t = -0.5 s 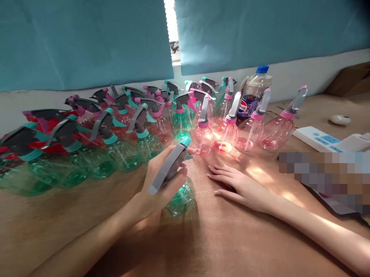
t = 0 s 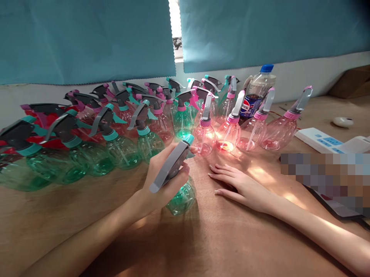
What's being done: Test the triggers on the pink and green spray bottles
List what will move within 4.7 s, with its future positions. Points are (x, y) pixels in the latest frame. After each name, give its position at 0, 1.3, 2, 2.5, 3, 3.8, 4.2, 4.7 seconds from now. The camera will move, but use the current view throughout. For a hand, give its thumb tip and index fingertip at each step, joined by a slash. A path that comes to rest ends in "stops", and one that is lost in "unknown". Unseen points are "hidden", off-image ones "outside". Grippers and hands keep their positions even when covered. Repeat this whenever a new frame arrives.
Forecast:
green spray bottle with grey trigger head: (180, 183) (179, 185) (179, 185) (179, 184) (180, 182) (179, 175) (175, 161) (175, 140)
left hand: (187, 166)/(195, 156) (185, 169)/(190, 167) (186, 167)/(184, 167) (189, 164)/(190, 165) (189, 165)/(192, 156) (196, 159)/(190, 145) (165, 177)/(157, 151) (150, 191)/(152, 179)
right hand: (217, 194)/(208, 176) (218, 194)/(208, 176) (218, 194)/(208, 176) (218, 194)/(207, 177) (217, 194)/(208, 177) (178, 201)/(184, 167) (174, 173)/(182, 150) (172, 150)/(180, 130)

